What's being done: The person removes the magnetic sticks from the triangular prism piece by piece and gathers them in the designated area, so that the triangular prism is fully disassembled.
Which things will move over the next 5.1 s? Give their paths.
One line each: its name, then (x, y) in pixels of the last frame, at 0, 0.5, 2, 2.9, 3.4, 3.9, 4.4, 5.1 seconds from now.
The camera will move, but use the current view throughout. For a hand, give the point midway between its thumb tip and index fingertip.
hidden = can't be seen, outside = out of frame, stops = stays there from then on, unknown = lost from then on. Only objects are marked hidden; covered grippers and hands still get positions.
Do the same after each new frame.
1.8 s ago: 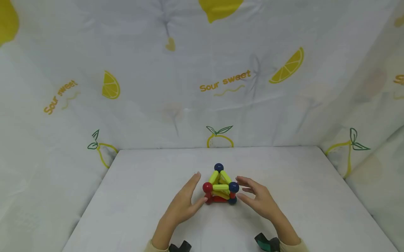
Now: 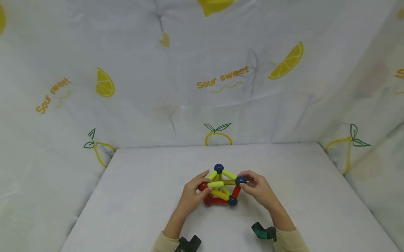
blue magnetic ball: (241, 181) (234, 184) (250, 173) stops
right hand: (242, 181) (238, 185) (254, 172) (255, 170) (254, 172) (241, 187) (233, 191) (230, 190)

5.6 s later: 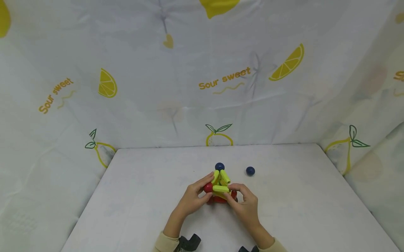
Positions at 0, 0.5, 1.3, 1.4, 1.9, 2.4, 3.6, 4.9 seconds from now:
short lime-green magnetic stick: (221, 189) (220, 190) (243, 177) (248, 174) (266, 174) stops
right hand: (231, 192) (231, 194) (254, 178) (259, 176) (276, 174) (276, 175) (278, 174) (234, 180)

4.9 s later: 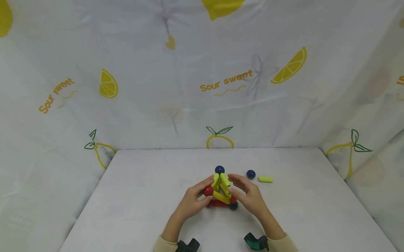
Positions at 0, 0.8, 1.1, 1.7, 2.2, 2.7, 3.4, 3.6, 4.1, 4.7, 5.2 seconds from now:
short lime-green magnetic stick: (225, 180) (227, 179) (229, 181) (244, 178) (270, 181) (267, 185) stops
right hand: (234, 183) (230, 181) (232, 181) (248, 178) (276, 180) (274, 185) (278, 185) (279, 184) (271, 180) (242, 192) (236, 197)

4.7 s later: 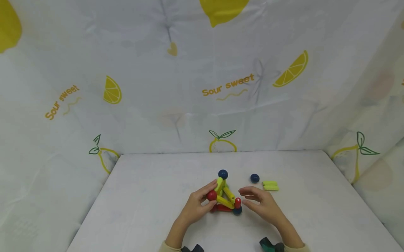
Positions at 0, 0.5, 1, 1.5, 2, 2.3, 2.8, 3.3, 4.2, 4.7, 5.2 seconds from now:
short red magnetic stick: (238, 203) (238, 202) (238, 201) (240, 197) (259, 191) (272, 191) stops
right hand: (245, 196) (239, 202) (240, 202) (247, 195) (266, 188) (279, 189) (282, 191) (283, 193) (276, 186) (252, 191) (234, 192)

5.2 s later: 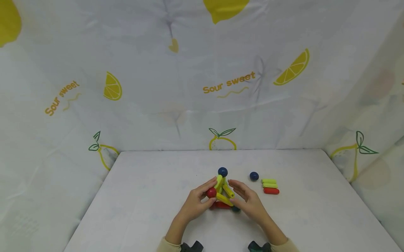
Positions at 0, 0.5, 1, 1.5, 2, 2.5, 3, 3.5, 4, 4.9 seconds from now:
long yellow magnetic stick: (229, 190) (229, 190) (232, 189) (235, 187) (273, 178) (294, 182) stops
blue magnetic ball: (223, 172) (223, 172) (223, 172) (223, 172) (223, 172) (223, 172) (223, 172) (223, 172) (224, 172) (227, 180)
left hand: (222, 191) (222, 191) (222, 191) (222, 192) (222, 192) (222, 192) (222, 192) (222, 192) (218, 189) (211, 187)
right hand: (234, 190) (231, 192) (238, 191) (244, 188) (283, 178) (304, 181) (308, 181) (310, 181) (315, 180) (255, 182)

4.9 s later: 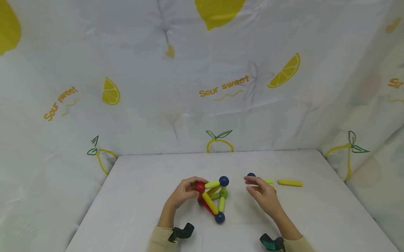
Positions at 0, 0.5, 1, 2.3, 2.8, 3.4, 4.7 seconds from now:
blue magnetic ball: (224, 181) (225, 182) (227, 189) (228, 189) (228, 189) (241, 178) (236, 177)
left hand: (208, 189) (217, 188) (218, 192) (218, 192) (218, 192) (216, 191) (214, 191)
right hand: (251, 183) (231, 182) (230, 189) (231, 189) (232, 188) (243, 177) (239, 176)

